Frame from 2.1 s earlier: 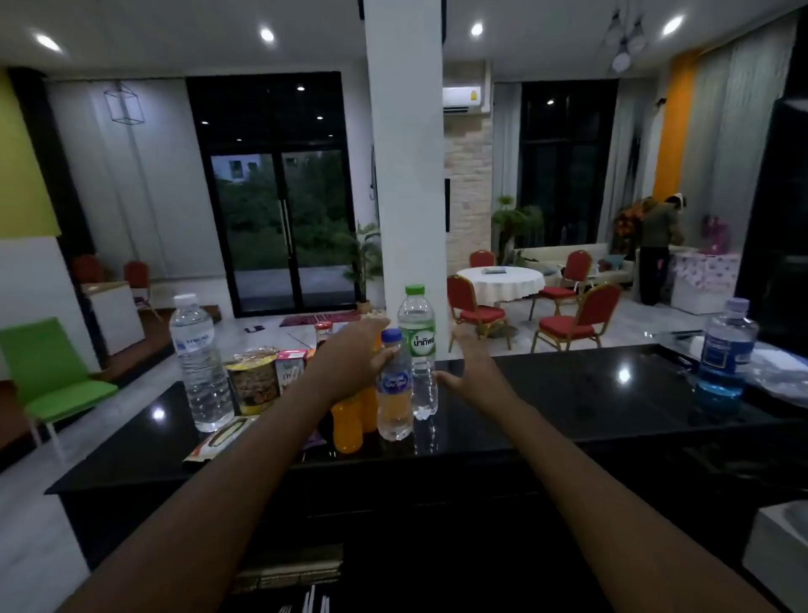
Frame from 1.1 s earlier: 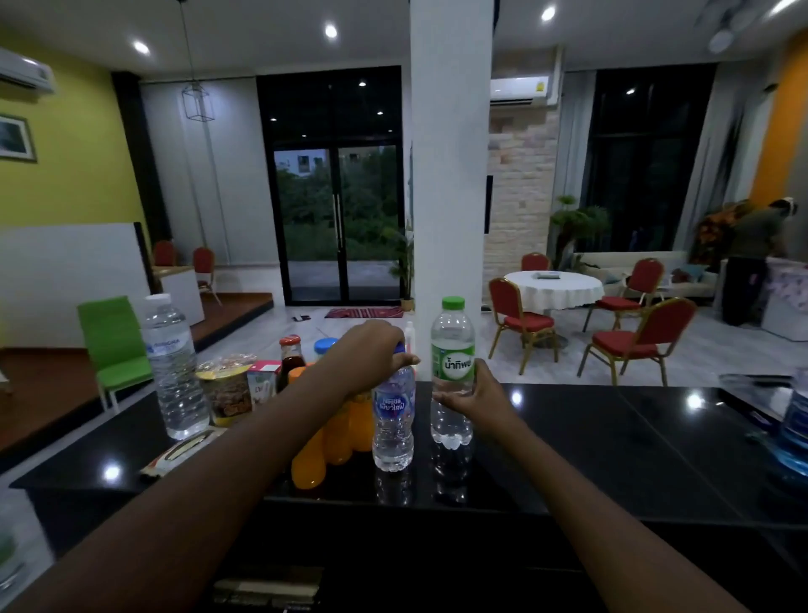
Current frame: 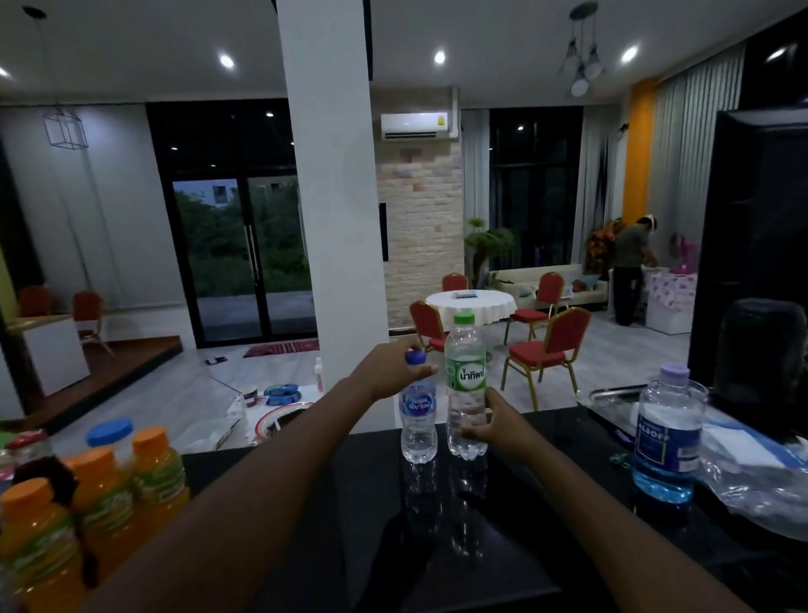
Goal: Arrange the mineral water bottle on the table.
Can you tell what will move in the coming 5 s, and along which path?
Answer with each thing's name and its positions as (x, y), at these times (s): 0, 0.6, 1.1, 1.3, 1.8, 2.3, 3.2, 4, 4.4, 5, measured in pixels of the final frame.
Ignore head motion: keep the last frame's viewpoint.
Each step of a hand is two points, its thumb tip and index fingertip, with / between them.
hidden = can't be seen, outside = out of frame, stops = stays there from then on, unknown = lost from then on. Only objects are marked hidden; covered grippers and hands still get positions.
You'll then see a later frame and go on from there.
white-capped water bottle: outside outside outside outside outside outside outside outside (307, 463) (375, 398)
left hand: (434, 368)/(419, 357) (439, 374)/(426, 353) (353, 433)/(347, 403) (247, 500)/(250, 460) outside outside outside outside (334, 528)/(316, 457) (399, 432)/(386, 398)
right hand: (455, 434)/(467, 398) (451, 441)/(463, 400) (407, 475)/(422, 416) (309, 544)/(326, 464) outside outside outside outside (248, 452)/(287, 342) (345, 376)/(363, 321)

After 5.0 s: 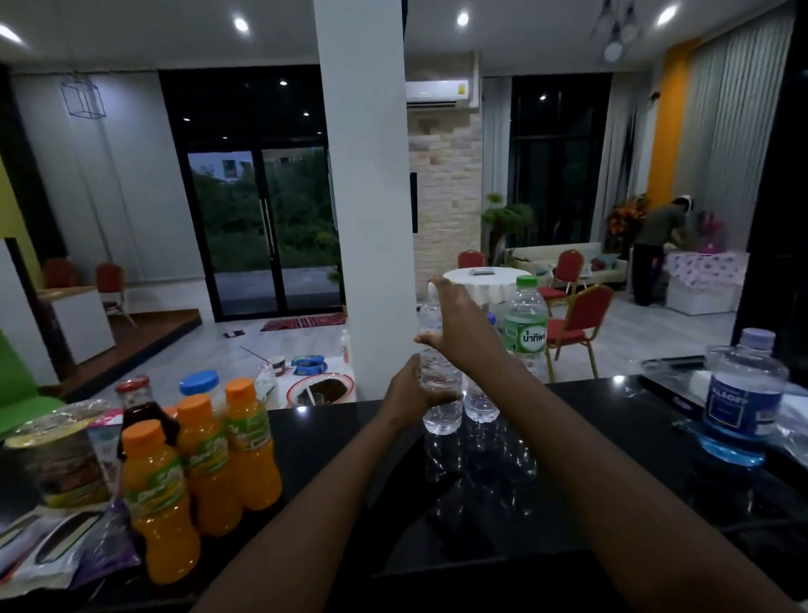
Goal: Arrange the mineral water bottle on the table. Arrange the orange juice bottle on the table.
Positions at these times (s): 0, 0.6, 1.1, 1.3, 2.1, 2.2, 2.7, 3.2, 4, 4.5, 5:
orange juice bottle: (158, 502) (158, 502) (158, 502) (158, 502) (158, 502) (153, 513) (184, 503) (363, 422) (403, 387) stops
left hand: (466, 392)/(448, 361) (465, 394)/(452, 365) (397, 470)/(390, 433) (327, 531)/(323, 491) (114, 474)/(121, 407) (125, 463)/(142, 412) (188, 452)/(174, 438) (375, 376)/(369, 360) (411, 362)/(409, 330) (327, 385)/(330, 347) (189, 425)/(198, 394)
right hand: (414, 337)/(432, 282) (430, 335)/(445, 276) (409, 427)/(419, 368) (351, 496)/(365, 431) (132, 590)/(162, 506) (114, 587)/(163, 506) (146, 554)/(212, 488) (361, 454)/(356, 449) (399, 425)/(404, 400) (320, 492)/(349, 435) (216, 508)/(235, 446)

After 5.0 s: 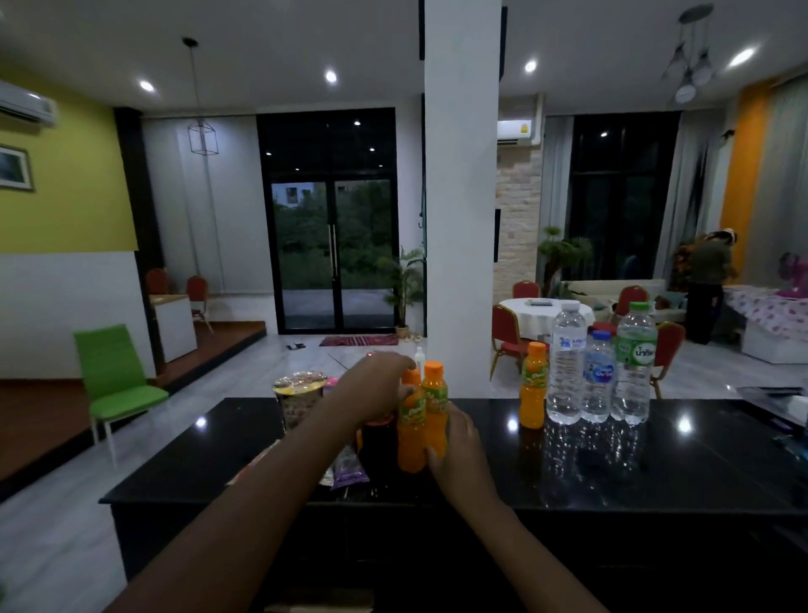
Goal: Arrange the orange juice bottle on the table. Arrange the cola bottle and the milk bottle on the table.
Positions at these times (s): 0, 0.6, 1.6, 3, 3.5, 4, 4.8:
orange juice bottle: (412, 421) (414, 421) (498, 404) (555, 409) stops
orange juice bottle: (434, 409) (438, 410) (538, 394) stops
Coca-Cola bottle: (375, 436) (375, 436) (375, 436) (375, 436) (375, 436) (375, 410) (403, 419)
left hand: (416, 386)/(413, 367) (431, 387)/(427, 363) (513, 374)/(507, 355) (540, 391)/(533, 364) (411, 434)/(407, 407) (382, 429)/(366, 393) (426, 436)/(402, 400)
right hand: (429, 445)/(437, 406) (428, 428)/(433, 403) (528, 418)/(553, 397) (547, 446)/(564, 428) (471, 480)/(486, 435) (367, 390)/(381, 343) (393, 368)/(388, 355)

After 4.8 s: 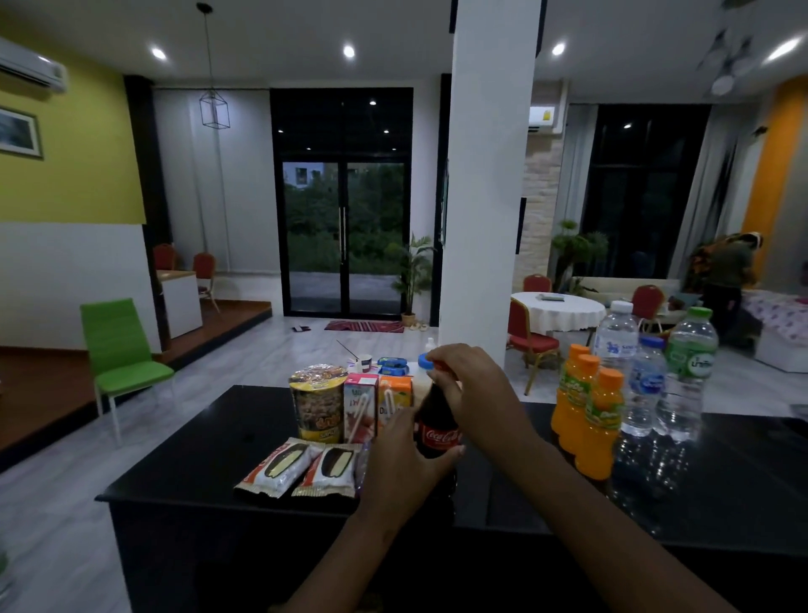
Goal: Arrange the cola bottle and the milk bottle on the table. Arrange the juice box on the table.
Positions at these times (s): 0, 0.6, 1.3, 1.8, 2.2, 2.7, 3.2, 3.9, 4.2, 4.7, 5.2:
Coca-Cola bottle: (438, 428) (550, 389) (544, 383) stops
milk bottle with blue cap: (425, 392) (425, 392) (425, 392) (425, 392) (425, 392) (430, 407) (483, 400) (508, 391) stops
left hand: (465, 449)/(437, 406) (577, 408)/(552, 382) (569, 392)/(548, 375) (551, 413)/(521, 378) (496, 431)/(474, 407) (434, 414)/(418, 397) (501, 419)/(479, 395) (524, 404)/(508, 390) (519, 412)/(502, 388) (473, 429)/(462, 393) (369, 415)/(370, 377)
right hand: (431, 370)/(426, 355) (547, 337)/(551, 329) (543, 342)/(544, 337) (533, 347)/(531, 327) (463, 361)/(462, 347) (415, 374)/(426, 357) (473, 363)/(477, 345) (499, 355)/(507, 348) (503, 358)/(504, 342) (489, 405)/(488, 364) (395, 421)/(396, 370)

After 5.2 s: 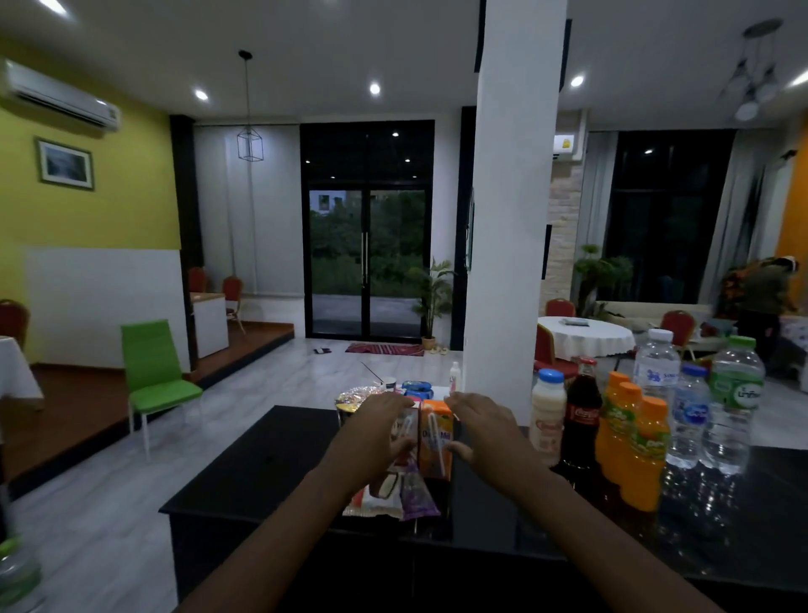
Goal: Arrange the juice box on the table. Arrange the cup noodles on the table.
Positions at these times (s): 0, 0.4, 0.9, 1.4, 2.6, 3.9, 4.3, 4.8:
pink juice box: (404, 436) (403, 433) (426, 433) (477, 427) (481, 424) (488, 422) stops
orange juice box: (436, 440) (436, 438) (460, 439) (511, 426) stops
cup noodles: (357, 413) (357, 413) (357, 413) (357, 413) (357, 413) (368, 425) (407, 419) (431, 422)
left hand: (417, 437)/(417, 400) (416, 420)/(416, 401) (437, 422)/(439, 396) (487, 413)/(484, 394) (478, 411)/(474, 376) (363, 440)/(360, 386) (403, 431)/(404, 378) (425, 433)/(425, 387)
right hand: (442, 444)/(442, 395) (427, 424)/(429, 397) (450, 423)/(452, 399) (506, 410)/(504, 395) (508, 401)/(495, 380) (377, 429)/(371, 394) (419, 417)/(413, 386) (434, 412)/(430, 388)

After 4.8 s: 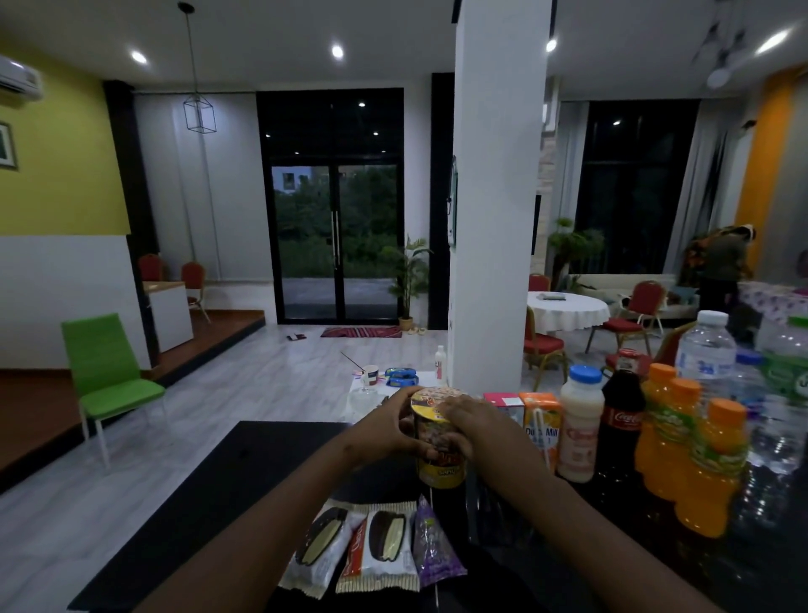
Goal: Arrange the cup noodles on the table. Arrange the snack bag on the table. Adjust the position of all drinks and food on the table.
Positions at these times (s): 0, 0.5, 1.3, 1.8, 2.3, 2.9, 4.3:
white and red snack packet: (319, 546) (319, 546) (335, 541) (342, 516) (352, 459) (343, 465) (318, 464)
white and red snack packet: (381, 546) (381, 546) (385, 539) (383, 519) (376, 461) (380, 468) (376, 473)
small purple snack packet: (434, 546) (434, 546) (421, 524) (405, 508) (392, 447) (411, 462) (421, 482)
left hand: (435, 456)/(428, 393) (414, 468)/(415, 406) (364, 600)/(356, 504) (349, 552)/(367, 514) (351, 482)/(370, 457) (346, 497)/(356, 448) outside
right hand: (445, 428)/(436, 397) (447, 453)/(442, 407) (386, 586)/(391, 511) (399, 547)/(381, 507) (383, 471)/(374, 449) (374, 521)/(387, 466) outside

